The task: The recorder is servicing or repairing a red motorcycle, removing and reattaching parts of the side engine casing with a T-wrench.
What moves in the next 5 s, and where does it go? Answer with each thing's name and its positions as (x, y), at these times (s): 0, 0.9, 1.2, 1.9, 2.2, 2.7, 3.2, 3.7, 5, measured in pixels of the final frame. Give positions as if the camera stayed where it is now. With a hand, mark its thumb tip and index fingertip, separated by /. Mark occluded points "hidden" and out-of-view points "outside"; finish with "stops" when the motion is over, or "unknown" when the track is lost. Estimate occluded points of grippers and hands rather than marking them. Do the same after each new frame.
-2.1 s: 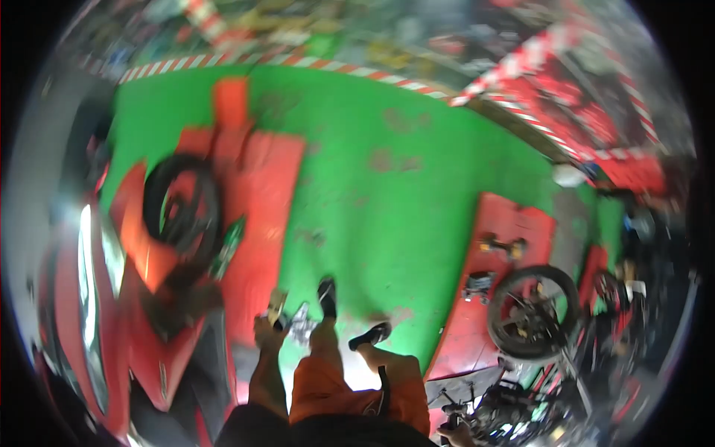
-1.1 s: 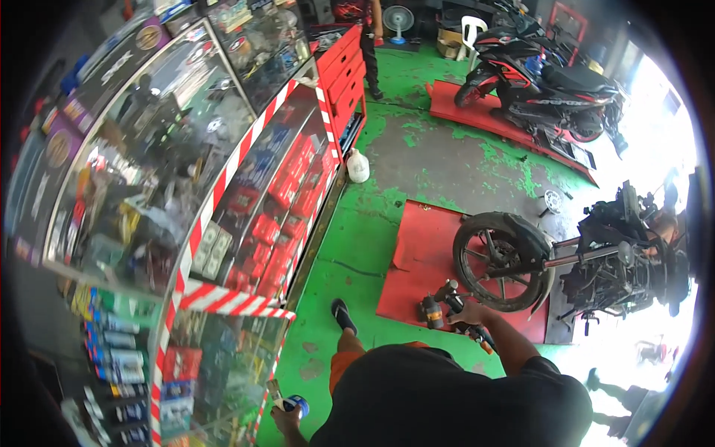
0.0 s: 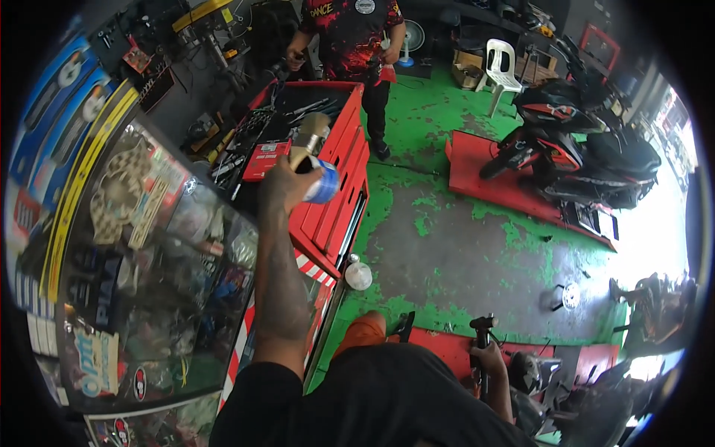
blue grease tub: (317, 181) (261, 203) stops
orange-handled paintbrush: (308, 140) (292, 173) (288, 182) (288, 182) (288, 182) (288, 182) (288, 182) (288, 182) hidden
bunch of hammer and T-wrenches: (483, 341) (295, 97) (267, 148) (285, 150) (283, 150) (282, 154) (280, 157) (280, 157) hidden
left hand: (318, 176)/(291, 167) (312, 170)/(299, 163) (330, 192)/(323, 188) (409, 308)/(405, 312) (437, 341)/(434, 341) (456, 327)/(456, 332) (415, 355)/(414, 356) (373, 344)/(371, 349) (418, 191)/(416, 189)
right hand: (470, 350)/(474, 347) (312, 106)/(305, 94) (288, 146)/(279, 138) (298, 150)/(274, 143) (305, 157)/(288, 154) (284, 152)/(273, 149) (295, 168)/(285, 157) (296, 168)/(288, 156) (494, 282)/(495, 288)

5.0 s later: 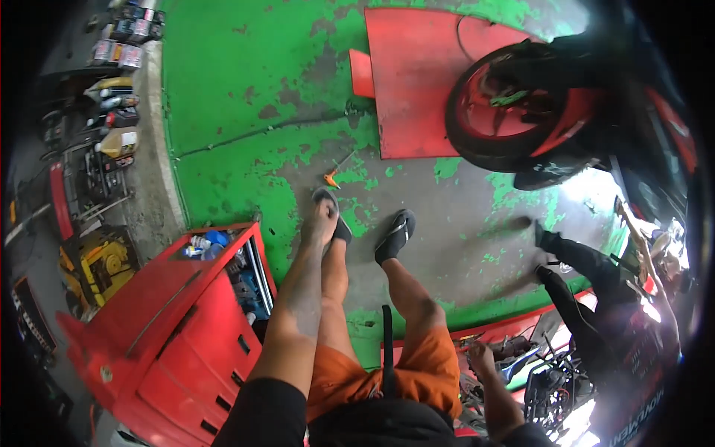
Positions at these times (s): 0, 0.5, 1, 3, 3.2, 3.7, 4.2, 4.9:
orange T-handle hex key: (336, 172) (326, 164) (281, 273) hidden hidden hidden hidden hidden
left hand: (330, 214)/(324, 208) (350, 183)/(345, 179) (272, 311)/(265, 296) (494, 295)/(487, 293) (455, 268)/(455, 252) (458, 227)/(458, 215) (523, 207)/(508, 196) (560, 239)/(549, 226)
right hand: (467, 347)/(469, 347) (413, 211)/(420, 208) (492, 320)/(491, 317) (299, 359)/(297, 353) (317, 363)/(314, 357) (385, 393)/(384, 390) (396, 366)/(392, 361) (405, 358)/(403, 354)

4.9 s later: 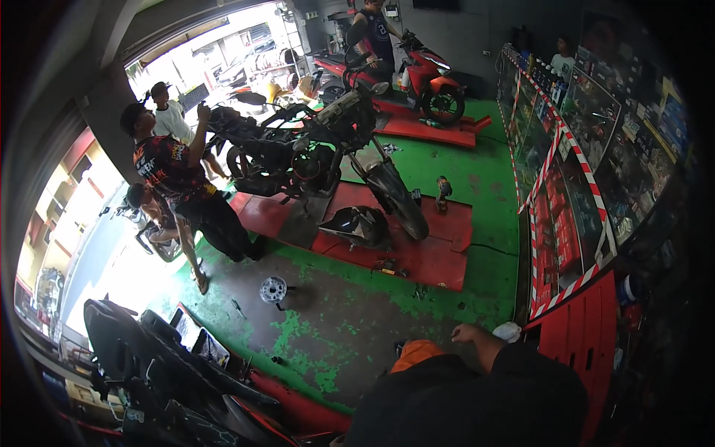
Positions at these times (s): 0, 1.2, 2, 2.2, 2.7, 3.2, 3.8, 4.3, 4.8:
left hand: (341, 426)/(343, 427) (384, 429)/(384, 429) outside/(421, 445) outside outside/(427, 444) (424, 441)/(425, 437) (424, 441)/(423, 439) stops
right hand: (449, 343)/(450, 337) (497, 344)/(497, 340) (512, 353)/(510, 349) (514, 356)/(512, 352) (516, 361)/(514, 357) (511, 353)/(508, 348) stops

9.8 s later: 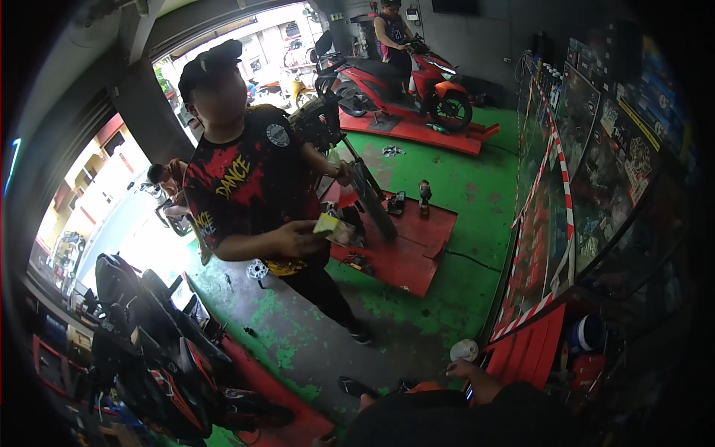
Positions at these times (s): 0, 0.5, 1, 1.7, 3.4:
left hand: (319, 428)/(319, 426) (322, 429)/(321, 427) (311, 421)/(309, 422) (283, 400)/(281, 399) (194, 302)/(195, 303)
right hand: (444, 376)/(446, 371) (443, 373)/(445, 364) (431, 377)/(434, 374) (392, 344)/(397, 341) (257, 261)/(262, 260)

